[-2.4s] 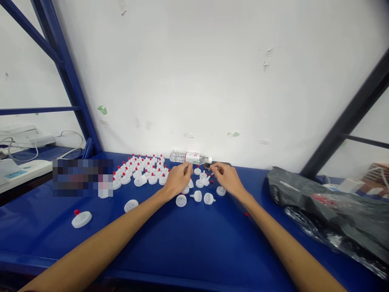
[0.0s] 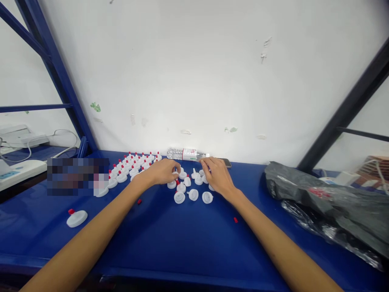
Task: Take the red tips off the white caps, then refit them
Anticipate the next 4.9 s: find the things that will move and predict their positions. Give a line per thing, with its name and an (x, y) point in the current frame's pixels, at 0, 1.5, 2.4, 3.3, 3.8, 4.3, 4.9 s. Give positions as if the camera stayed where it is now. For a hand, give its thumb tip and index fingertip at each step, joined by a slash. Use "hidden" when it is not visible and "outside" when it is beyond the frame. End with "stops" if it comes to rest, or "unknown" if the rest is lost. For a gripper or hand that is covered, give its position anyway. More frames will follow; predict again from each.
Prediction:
white nozzle cap: hidden hidden hidden (164, 172) (168, 164) (169, 164) (173, 169)
left hand: (181, 174)/(179, 172) (186, 163)/(182, 165) (168, 168)/(165, 162) (170, 164)/(166, 161) (171, 158)/(167, 156) (171, 157)/(167, 159) (170, 155)/(167, 158)
right hand: (203, 162)/(198, 163) (213, 158)/(210, 163) (211, 161)/(209, 166) (209, 162)/(208, 169) stops

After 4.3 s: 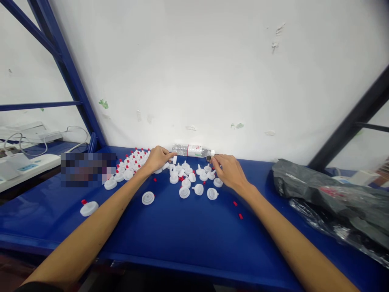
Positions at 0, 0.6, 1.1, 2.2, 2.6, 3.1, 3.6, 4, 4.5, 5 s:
left hand: (176, 153)/(172, 155) (175, 150)/(171, 153) (176, 140)/(175, 147) (195, 155)/(193, 161) (195, 156)/(193, 161) (195, 157)/(194, 159) (182, 170)/(176, 172) (181, 173)/(175, 177) (167, 151)/(163, 147) (164, 156)/(162, 148)
right hand: (213, 159)/(212, 166) (212, 159)/(212, 168) (197, 165)/(195, 162) (201, 170)/(201, 166) (201, 169)/(201, 170) (201, 168)/(201, 171) (202, 166)/(203, 172) (202, 166)/(204, 174) stops

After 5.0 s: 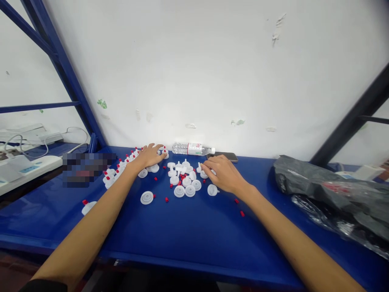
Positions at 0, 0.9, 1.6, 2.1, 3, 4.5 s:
left hand: (164, 155)/(162, 147) (165, 154)/(163, 150) (164, 150)/(161, 146) (193, 139)/(190, 136) unknown
right hand: (202, 165)/(206, 174) (203, 164)/(207, 174) (203, 165)/(209, 176) (208, 154)/(207, 148) (218, 151)/(218, 151) (229, 150)/(228, 160)

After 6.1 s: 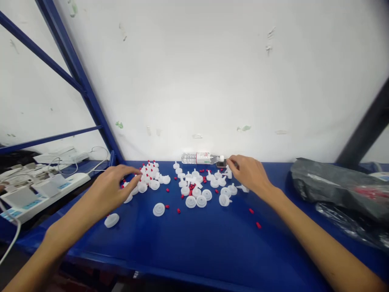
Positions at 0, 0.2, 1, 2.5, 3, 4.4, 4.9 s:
left hand: (142, 177)/(143, 177) (118, 209)/(116, 202) (151, 190)/(155, 186) (149, 179)/(149, 175) (149, 179)/(148, 177) (139, 168)/(138, 170) (145, 152)/(148, 154)
right hand: (230, 161)/(230, 167) (227, 164)/(227, 169) (224, 166)/(223, 172) (221, 170)/(223, 178) stops

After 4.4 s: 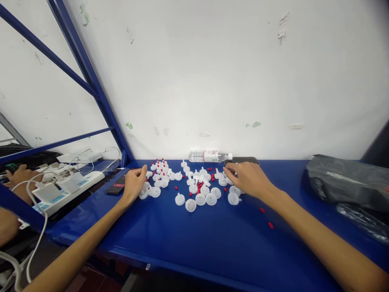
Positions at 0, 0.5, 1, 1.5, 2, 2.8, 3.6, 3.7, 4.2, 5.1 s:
handful of small red tips: hidden (148, 159) (180, 164) (182, 165) hidden hidden hidden hidden hidden hidden
left hand: (148, 166)/(147, 168) (153, 150)/(156, 152) (184, 154)/(187, 156) (184, 154)/(188, 157) (187, 155)/(190, 157) (188, 157)/(191, 159) (154, 164)/(152, 163) (153, 166)/(151, 166) (159, 159)/(159, 158) (179, 173)/(178, 174)

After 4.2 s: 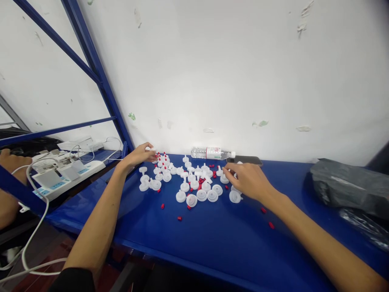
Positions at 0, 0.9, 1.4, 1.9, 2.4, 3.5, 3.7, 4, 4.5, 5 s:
left hand: (161, 152)/(161, 151) (181, 167)/(180, 169) (179, 174)/(176, 176) (180, 174)/(182, 174) (162, 163)/(160, 162) (168, 158)/(168, 154) (170, 158)/(169, 153) (170, 159)/(170, 155) (170, 157)/(169, 153) (171, 154)/(170, 152)

